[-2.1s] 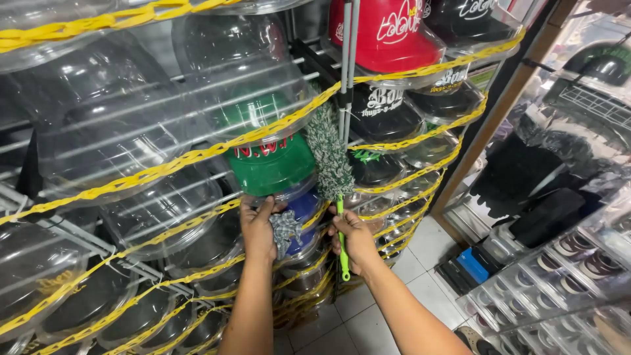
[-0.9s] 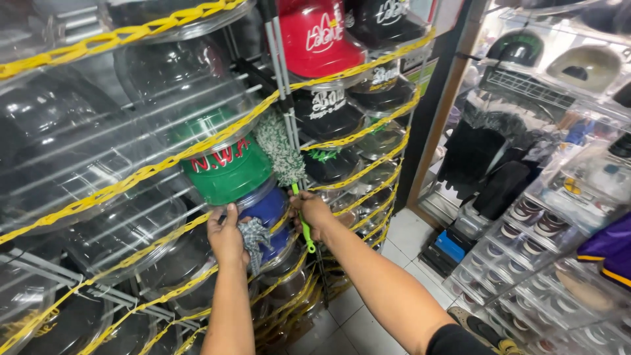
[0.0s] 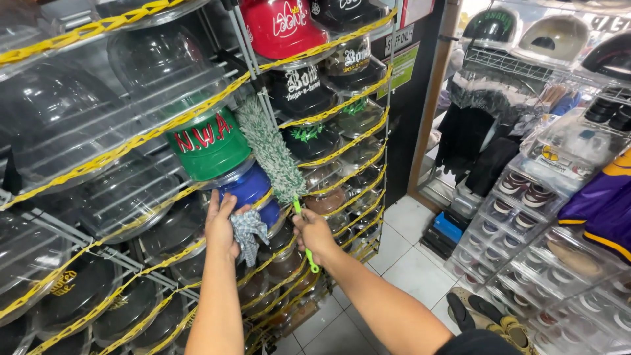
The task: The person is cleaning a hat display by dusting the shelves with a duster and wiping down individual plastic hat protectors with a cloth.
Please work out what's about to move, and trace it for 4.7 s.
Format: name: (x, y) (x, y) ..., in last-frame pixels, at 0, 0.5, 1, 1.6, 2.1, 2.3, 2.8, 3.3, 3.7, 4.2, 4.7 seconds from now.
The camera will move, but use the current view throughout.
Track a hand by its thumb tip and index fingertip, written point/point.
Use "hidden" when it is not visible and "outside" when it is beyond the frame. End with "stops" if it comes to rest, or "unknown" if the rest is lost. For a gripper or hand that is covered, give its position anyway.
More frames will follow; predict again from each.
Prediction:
green fluffy duster: (281, 173) (290, 183) (311, 192) (325, 191) (321, 194) (313, 197) (319, 202) (315, 198) (316, 203) (296, 234) (299, 206)
blue checkered cloth: (248, 232) (229, 207) (239, 221) (231, 217) (196, 229) (198, 235) (197, 237) (191, 240) (187, 240) (270, 261) (298, 328)
yellow plastic chain: (153, 210) (163, 208) (193, 216) (184, 201) (187, 204) (185, 209) (188, 202) (189, 198) (185, 197) (188, 193) (188, 193)
left hand: (233, 199)/(214, 193) (184, 190)/(203, 186) (204, 204)/(218, 204) (204, 201)/(200, 199) (139, 226)/(153, 211) (152, 223)/(149, 227) (157, 216)/(157, 223) (149, 222)/(151, 218) (145, 218)/(152, 215) (247, 225)/(259, 222) (279, 290)/(288, 295)
right hand: (297, 218)/(295, 214) (312, 232)/(309, 224) (336, 250)/(331, 240) (344, 251)/(338, 240) (342, 255)/(338, 239) (338, 259)/(342, 242) (344, 260)/(344, 245) (337, 260)/(336, 244) (338, 265)/(335, 248) (326, 282)/(320, 287) (317, 236)/(314, 224)

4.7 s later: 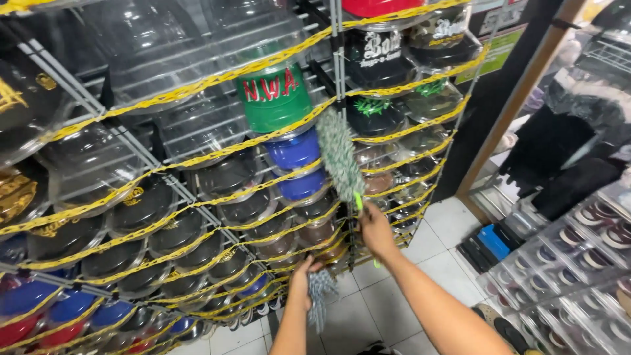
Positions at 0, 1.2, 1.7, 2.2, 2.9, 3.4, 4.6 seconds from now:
green fluffy duster: (348, 179) (338, 150) (340, 158) stops
blue checkered cloth: (321, 294) outside outside outside outside outside (276, 280)
black cap in clear plastic protector: (229, 175) (229, 175) (229, 175) (222, 179) (225, 179) (231, 196) (204, 234)
left hand: (312, 255)/(318, 261) outside outside outside outside outside/(234, 351) (169, 271)/(182, 253)
right hand: (361, 214)/(360, 201) (335, 166)/(346, 149) (263, 209)/(263, 212) (251, 176)/(257, 177) (253, 179)/(252, 181) (276, 216)/(274, 217) (271, 270)/(268, 255)

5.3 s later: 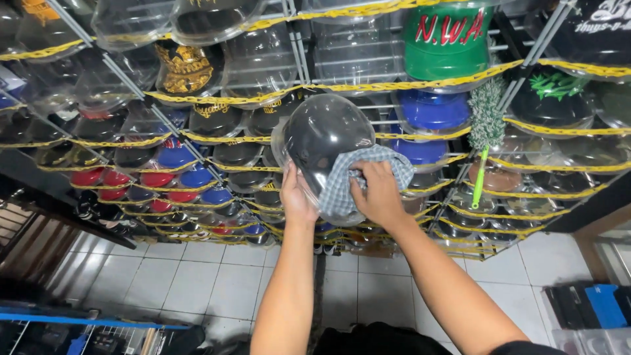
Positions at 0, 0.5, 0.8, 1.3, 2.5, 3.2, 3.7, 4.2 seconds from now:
blue checkered cloth: (363, 173) (411, 147) (427, 117) (459, 125) (468, 117) (464, 138) (456, 128) (458, 154)
black cap in clear plastic protector: (327, 153) (352, 154) (371, 155) (388, 159) (395, 128) (395, 141) (391, 132) (404, 142)
left hand: (289, 162)/(293, 147) (323, 163)/(320, 148) (346, 161)/(341, 146) (376, 171)/(369, 160) (388, 148)/(382, 133) (384, 162)/(377, 143) (375, 156)/(368, 140) (386, 159)/(380, 141)
right hand: (354, 180)/(351, 172) (395, 153)/(397, 125) (408, 124)/(412, 95) (411, 172)/(420, 112) (425, 159)/(452, 104) (423, 182)/(442, 142) (401, 182)/(422, 137) (437, 98)/(435, 77)

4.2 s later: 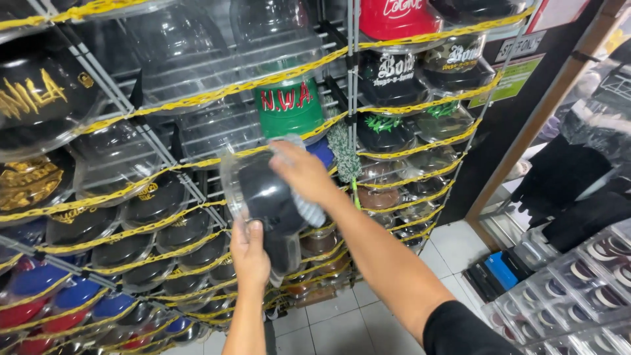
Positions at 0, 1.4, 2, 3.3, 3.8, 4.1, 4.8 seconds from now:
blue checkered cloth: (308, 202) (256, 183) (221, 154) (307, 230) (266, 202) (249, 210) (308, 225)
black cap in clear plastic protector: (264, 202) (229, 218) (251, 205) (252, 193) (258, 214) (249, 188) (229, 190)
left hand: (253, 222)/(245, 206) (227, 219)/(223, 205) (226, 208)/(223, 191) (217, 210)/(213, 191) (255, 211)/(256, 189) (214, 210)/(210, 189) (190, 228)/(199, 204)
right hand: (272, 162)/(269, 144) (225, 258)/(223, 210) (215, 195)/(201, 166) (283, 184)/(271, 182) (224, 168)/(259, 181) (242, 271)/(247, 227) (291, 186)/(288, 191)

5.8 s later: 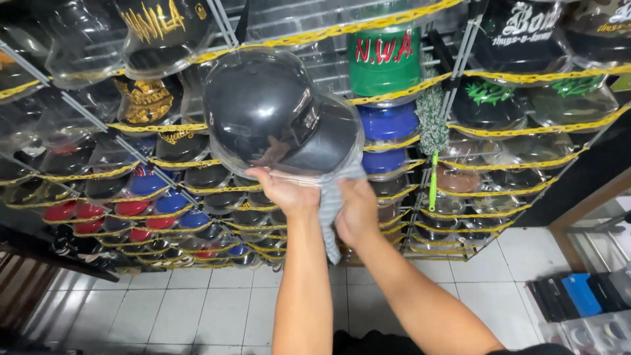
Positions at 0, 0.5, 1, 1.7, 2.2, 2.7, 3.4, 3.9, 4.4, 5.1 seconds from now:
blue checkered cloth: (336, 197) (337, 183) (337, 187) (342, 188) (352, 180) (354, 176) (355, 188) (366, 179) (363, 184) (343, 157)
black cap in clear plastic protector: (279, 120) (253, 126) (248, 126) (263, 146) (271, 153) (273, 156) (277, 163) (303, 183) (306, 199) (298, 196)
left hand: (252, 167)/(270, 143) (235, 190)/(255, 164) (222, 187)/(249, 179) (232, 192)/(246, 161) (243, 193)/(255, 170) (238, 189)/(259, 177) (230, 183)/(254, 165) (266, 196)/(287, 190) (264, 185)/(266, 175) (266, 150)/(273, 151)
right hand: (334, 174)/(336, 176) (332, 185)/(341, 195) (345, 165)/(352, 176) (343, 136)/(354, 152) (349, 135)/(357, 144) (347, 133)/(356, 141) (338, 148)/(346, 151) (351, 151)/(357, 156) (353, 151)/(358, 164) (328, 143)/(342, 156)

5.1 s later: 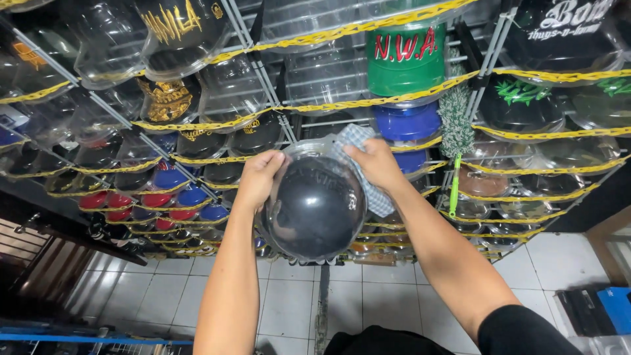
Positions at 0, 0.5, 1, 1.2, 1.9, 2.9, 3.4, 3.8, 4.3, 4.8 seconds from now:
blue checkered cloth: (361, 163) (345, 156) (364, 140) (318, 163) (337, 163) (355, 151) (366, 160) (377, 188) (328, 178) (378, 179)
black cap in clear plastic protector: (314, 202) (301, 204) (310, 212) (321, 215) (319, 210) (324, 195) (327, 187) (334, 194) (314, 178) (292, 165)
left hand: (282, 155)/(289, 155) (266, 152)/(275, 156) (281, 163)/(290, 166) (304, 161)/(310, 165) (299, 163)/(306, 165) (302, 172)/(305, 172) (277, 175)/(282, 171) (306, 201)/(304, 192) (275, 195)/(294, 184) (232, 204)/(244, 172)
right hand: (346, 148)/(361, 161) (335, 151)/(337, 150) (401, 106)/(362, 110) (323, 167)/(314, 154) (356, 164)/(341, 158) (337, 175)/(342, 152) (400, 153)/(351, 149) (406, 164)/(365, 159) (292, 283)/(285, 206) (375, 201)/(372, 209)

